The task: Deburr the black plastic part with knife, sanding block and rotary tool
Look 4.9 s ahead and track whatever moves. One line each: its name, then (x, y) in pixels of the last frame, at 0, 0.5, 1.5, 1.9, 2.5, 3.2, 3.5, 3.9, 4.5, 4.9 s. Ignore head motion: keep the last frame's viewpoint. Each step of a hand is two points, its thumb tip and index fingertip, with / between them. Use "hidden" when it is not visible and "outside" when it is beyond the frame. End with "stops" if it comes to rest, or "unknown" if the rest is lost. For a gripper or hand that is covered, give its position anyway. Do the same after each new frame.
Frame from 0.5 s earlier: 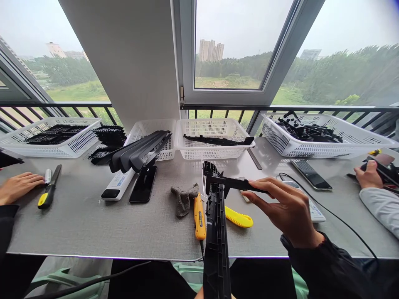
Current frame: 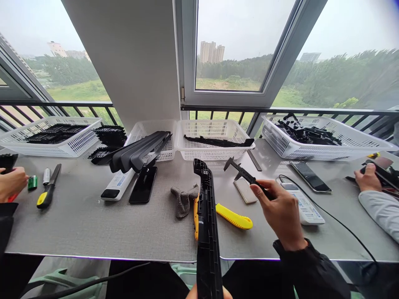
long black plastic part: hidden (178, 232) (188, 227) (162, 236) (193, 228) (200, 228) (220, 236) (221, 234) stops
black caliper: (254, 183) (239, 199) stops
yellow utility knife: (233, 217) (233, 217) (233, 217) (233, 217) (233, 221) (226, 222) (236, 230) (239, 224) stops
right hand: (250, 186)/(253, 184) (247, 198)/(247, 193) (246, 196)/(250, 186) (227, 213)/(225, 201) (235, 225)/(228, 217) (225, 227)/(221, 214) (215, 234)/(216, 235) (219, 222)/(225, 235) stops

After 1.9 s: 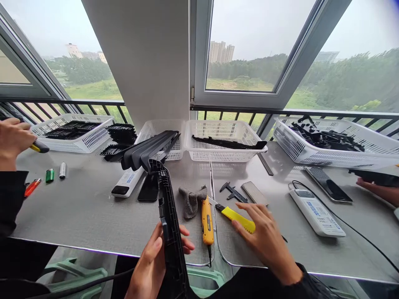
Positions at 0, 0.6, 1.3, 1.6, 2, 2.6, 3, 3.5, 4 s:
long black plastic part: (171, 237) (201, 230) (207, 231) (228, 240) (230, 238) (230, 237) (229, 235) (229, 235) (230, 232)
yellow utility knife: (237, 218) (243, 226) (236, 226) (245, 234) (250, 229) (248, 229) stops
left hand: (160, 230)/(178, 221) (208, 231)/(206, 228) (210, 237)/(211, 236) (227, 264)/(230, 250) (161, 180)/(151, 171) (160, 182)/(147, 168) (156, 188)/(140, 176) (157, 187)/(141, 175) (146, 186)/(142, 180)
right hand: (236, 216)/(234, 204) (245, 230)/(237, 222) (235, 231)/(230, 218) (224, 238)/(224, 239) (228, 226)/(233, 240) (227, 227)/(231, 240) (228, 226)/(231, 238) (226, 228)/(233, 241) (228, 225)/(234, 241)

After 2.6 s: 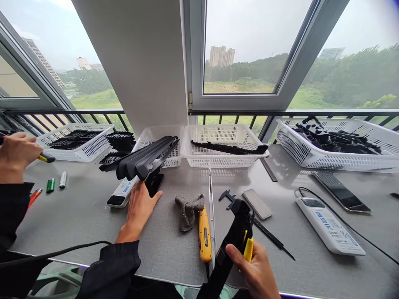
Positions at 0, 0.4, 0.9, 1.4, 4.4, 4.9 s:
long black plastic part: (229, 253) (228, 251) (229, 252) (229, 248) hidden (230, 245)
left hand: (158, 190)/(146, 176) (154, 196)/(138, 184) (154, 196)/(139, 183) (143, 195)/(140, 188) (143, 192)/(135, 182) (165, 190)/(159, 176)

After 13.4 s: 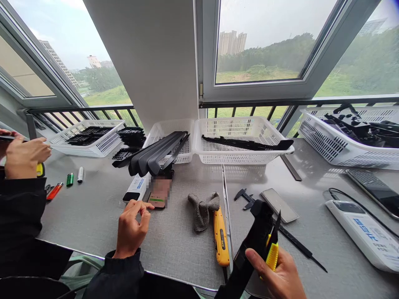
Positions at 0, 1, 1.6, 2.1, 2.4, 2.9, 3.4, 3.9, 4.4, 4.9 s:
left hand: (144, 209)/(146, 219) (145, 209)/(145, 219) (146, 208)/(145, 219) (144, 209)/(143, 219) (144, 208)/(144, 219) (151, 206)/(152, 208) (162, 198)/(158, 196) (154, 198)/(152, 199) (144, 197)/(147, 197) (142, 198)/(147, 199)

